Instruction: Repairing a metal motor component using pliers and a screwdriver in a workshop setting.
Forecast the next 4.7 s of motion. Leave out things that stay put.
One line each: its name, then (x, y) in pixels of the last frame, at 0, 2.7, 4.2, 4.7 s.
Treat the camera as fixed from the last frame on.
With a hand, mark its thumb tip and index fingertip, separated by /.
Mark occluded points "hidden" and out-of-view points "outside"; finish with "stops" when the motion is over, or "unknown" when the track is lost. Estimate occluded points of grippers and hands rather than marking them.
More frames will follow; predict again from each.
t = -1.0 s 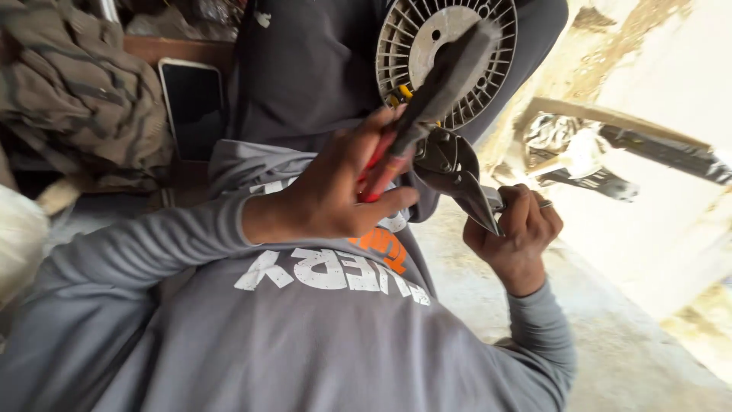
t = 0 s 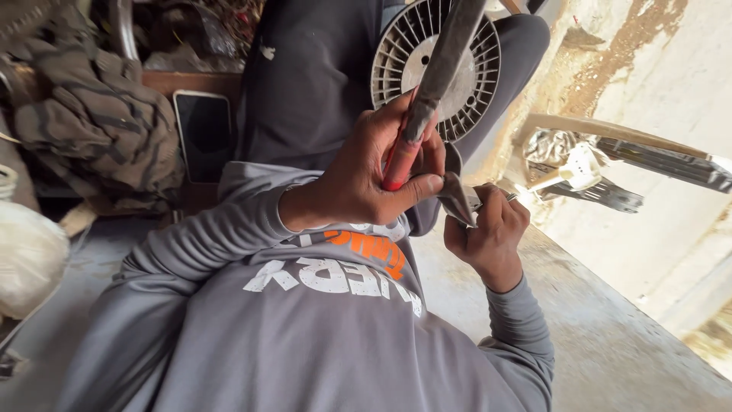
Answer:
yellow-handled tin snips: (453, 183) (470, 150) (488, 176) (489, 175)
gray metal pliers: (474, 203) (472, 203) (460, 205) (459, 202)
left hand: (441, 185)/(443, 120) (488, 97)/(489, 64) (496, 171)/(480, 162) (508, 145)/(491, 156)
right hand: (457, 210)/(476, 189) (459, 212)/(478, 163) (445, 215)/(463, 168) (445, 216)/(462, 162)

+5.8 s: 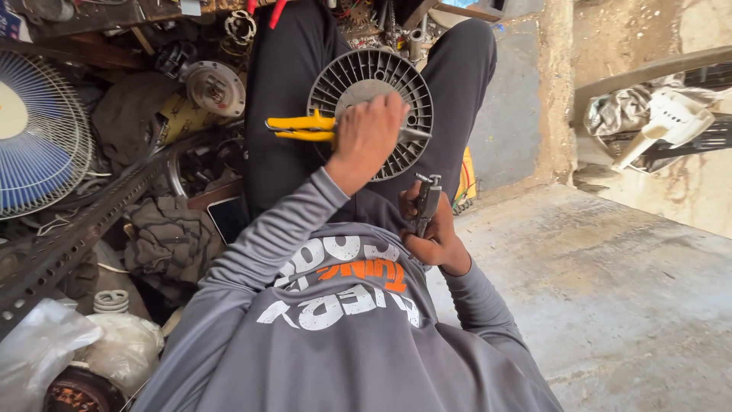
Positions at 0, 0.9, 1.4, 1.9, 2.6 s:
yellow-handled tin snips: (332, 129) (357, 118) (368, 113) stops
gray metal pliers: (427, 206) (459, 191) (465, 184) (464, 164) (416, 167)
small metal bolt: (427, 179) (467, 160) (477, 147) (470, 133) (411, 118)
left hand: (405, 108)/(388, 113) (380, 154)/(371, 141) (336, 27)/(328, 22) unknown
right hand: (410, 237)/(415, 211) (434, 224)/(446, 200) (442, 216)/(448, 189) (442, 193)/(447, 161) (410, 188)/(403, 164)

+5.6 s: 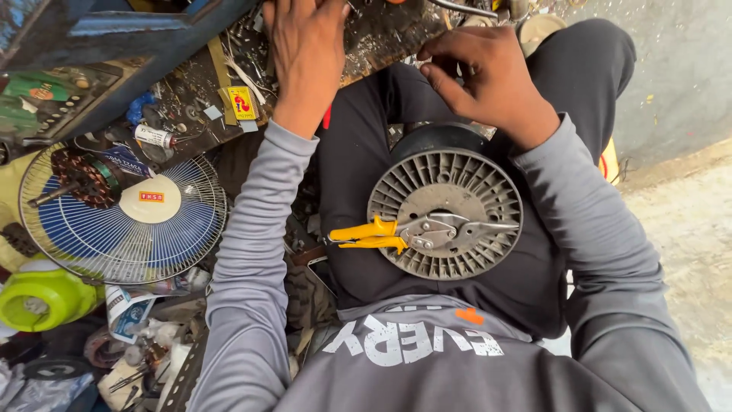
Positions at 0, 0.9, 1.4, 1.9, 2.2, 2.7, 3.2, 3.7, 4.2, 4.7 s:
yellow-handled tin snips: (414, 233) (456, 243) (434, 315) (394, 325) (393, 342) (409, 336) (404, 330) (391, 334) (402, 335) (404, 355)
right hand: (431, 69)/(432, 60) (722, 214)/(647, 176) (418, 349)/(420, 310) (422, 343)/(412, 310) (417, 369)/(396, 325) (399, 341)/(375, 309) (408, 346)/(389, 310) (422, 361)/(397, 320) (417, 360)/(393, 322) (417, 355)/(386, 320)

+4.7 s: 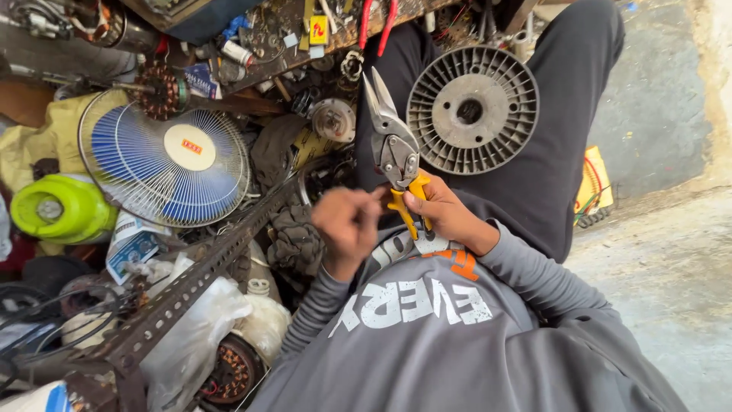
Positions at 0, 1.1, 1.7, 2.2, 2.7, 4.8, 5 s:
yellow-handled tin snips: (397, 160) (384, 185) (391, 172) (442, 102) (444, 105) stops
left hand: (379, 195)/(370, 186) (352, 160)/(360, 125) (363, 140)/(370, 112) (414, 82)/(418, 61) (415, 104)/(420, 94) (402, 121)/(402, 125) (398, 119)/(399, 122)
right hand: (406, 193)/(382, 177) (400, 217)/(380, 209) (402, 206)/(389, 193) (451, 133)/(458, 92) (464, 118)/(464, 81) outside (465, 2)/outside

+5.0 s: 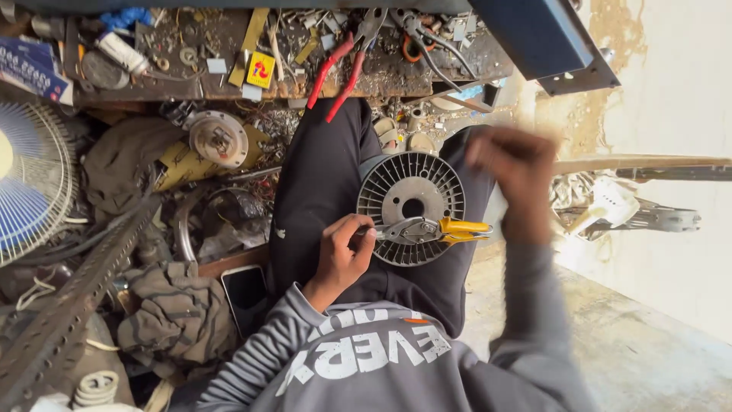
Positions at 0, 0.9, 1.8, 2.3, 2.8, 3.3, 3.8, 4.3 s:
yellow-handled tin snips: (426, 231) (439, 237) (438, 240) (441, 242) (442, 244) (444, 237) (448, 232) (441, 238)
small metal bolt: hidden (409, 252) (407, 254) (417, 258) (427, 262) (424, 257) (428, 247) (421, 260)
left hand: (373, 226)/(371, 227) (400, 248)/(389, 231) (402, 251)/(400, 236) (407, 257)/(403, 240) (407, 275)/(414, 266) (417, 278)/(407, 269) (424, 278)/(417, 257) (417, 271)/(409, 250)
right hand: (472, 145)/(476, 136) (415, 262)/(416, 256) (410, 258)/(415, 254) (410, 258)/(420, 241) (428, 268)/(433, 275) (414, 266)/(422, 265) (419, 258)/(436, 254) (416, 261)/(432, 264)

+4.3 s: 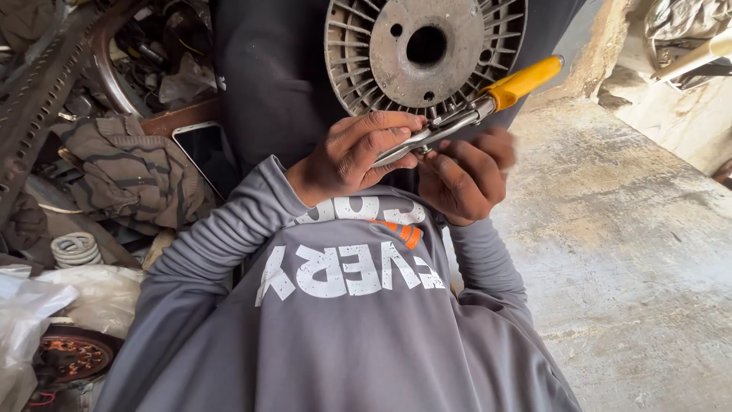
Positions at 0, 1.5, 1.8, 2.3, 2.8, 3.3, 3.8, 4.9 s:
yellow-handled tin snips: (463, 117) (449, 137) (397, 175) (353, 176) (344, 224) (324, 223) (353, 193) (375, 235)
left hand: (417, 163)/(407, 134) (420, 184)/(419, 152) (376, 174)/(380, 140) (298, 154)/(327, 117) (278, 193)/(309, 182) (231, 210)/(231, 191) (271, 241)/(289, 188) (310, 232)/(358, 177)
right hand: (418, 149)/(440, 158) (445, 154)/(490, 141) (391, 195)/(422, 170) (378, 214)/(388, 204) (375, 262)/(377, 197) (359, 247)/(371, 208) (383, 211)/(395, 179) (373, 297)/(408, 217)

